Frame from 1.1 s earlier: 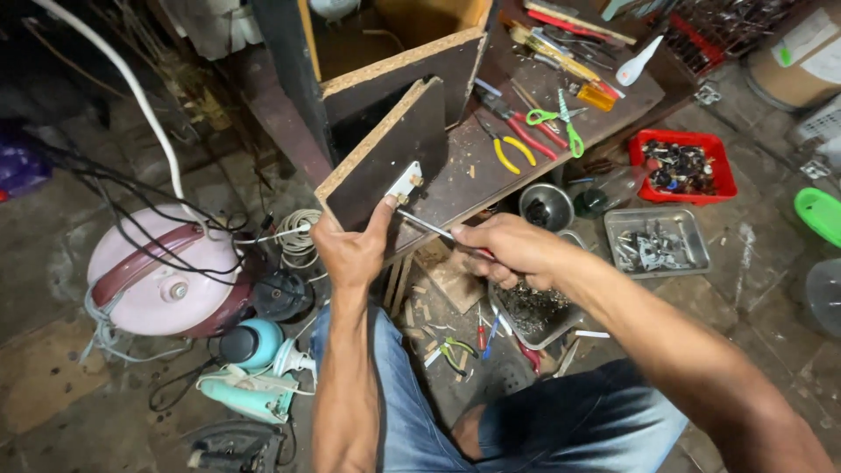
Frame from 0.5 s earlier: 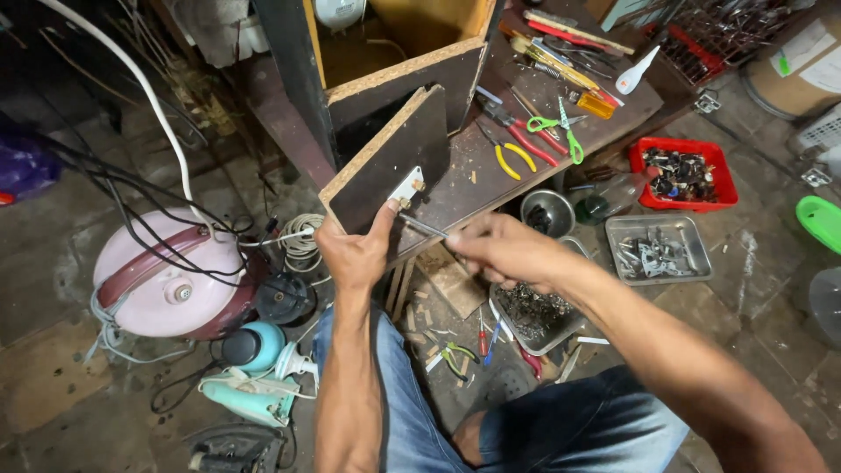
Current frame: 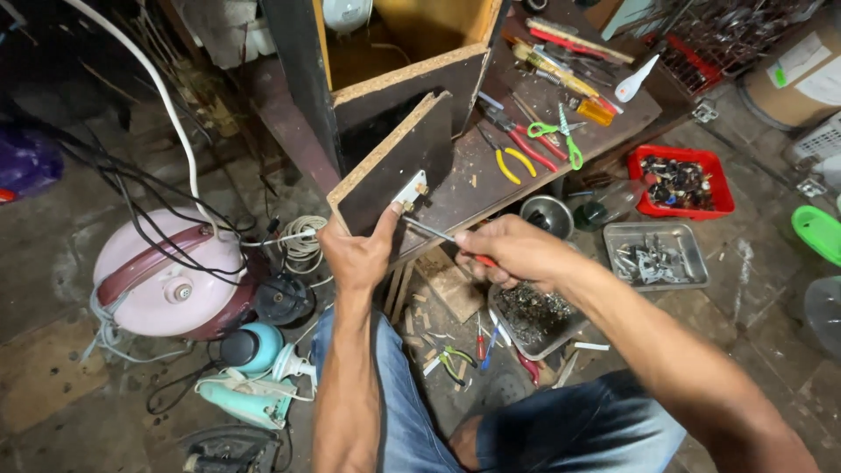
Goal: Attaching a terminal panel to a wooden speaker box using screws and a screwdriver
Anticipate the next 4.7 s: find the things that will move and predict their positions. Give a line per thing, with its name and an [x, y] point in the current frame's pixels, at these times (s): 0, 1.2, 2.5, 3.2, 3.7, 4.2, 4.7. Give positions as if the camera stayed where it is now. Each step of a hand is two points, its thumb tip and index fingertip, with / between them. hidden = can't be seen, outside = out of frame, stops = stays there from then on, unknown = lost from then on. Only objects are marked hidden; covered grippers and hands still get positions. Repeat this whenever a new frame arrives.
left hand: [401, 201]/[383, 198] [397, 202]/[380, 200] [400, 200]/[382, 200] [397, 203]/[380, 194] [401, 207]/[388, 196] [398, 221]/[389, 213] [401, 220]/[390, 215]
right hand: [458, 239]/[462, 260] [457, 255]/[465, 257] [453, 251]/[468, 247] [459, 260]/[464, 235] [452, 234]/[453, 251] [462, 263]/[457, 247] [451, 267]/[467, 247]

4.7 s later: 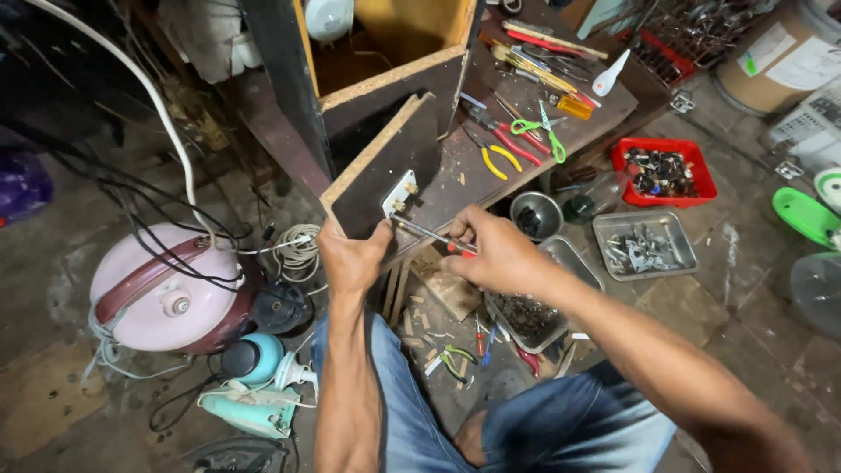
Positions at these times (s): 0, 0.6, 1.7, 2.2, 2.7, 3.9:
dark wooden board with white terminal plate: [382, 167] [384, 165] [389, 165] [391, 170] [381, 165] [435, 194]
red-handled screwdriver: [456, 244] [447, 244] [447, 241] [455, 243] [443, 239] [539, 239]
left hand: [391, 220]/[379, 215] [389, 215]/[376, 211] [392, 217]/[381, 213] [391, 224]/[378, 217] [389, 218]/[375, 211] [425, 246]/[400, 203]
right hand: [441, 263]/[457, 242] [435, 236]/[434, 245] [428, 227]/[442, 254] [434, 241]/[441, 242] [417, 231]/[433, 259] [494, 231]/[513, 212]

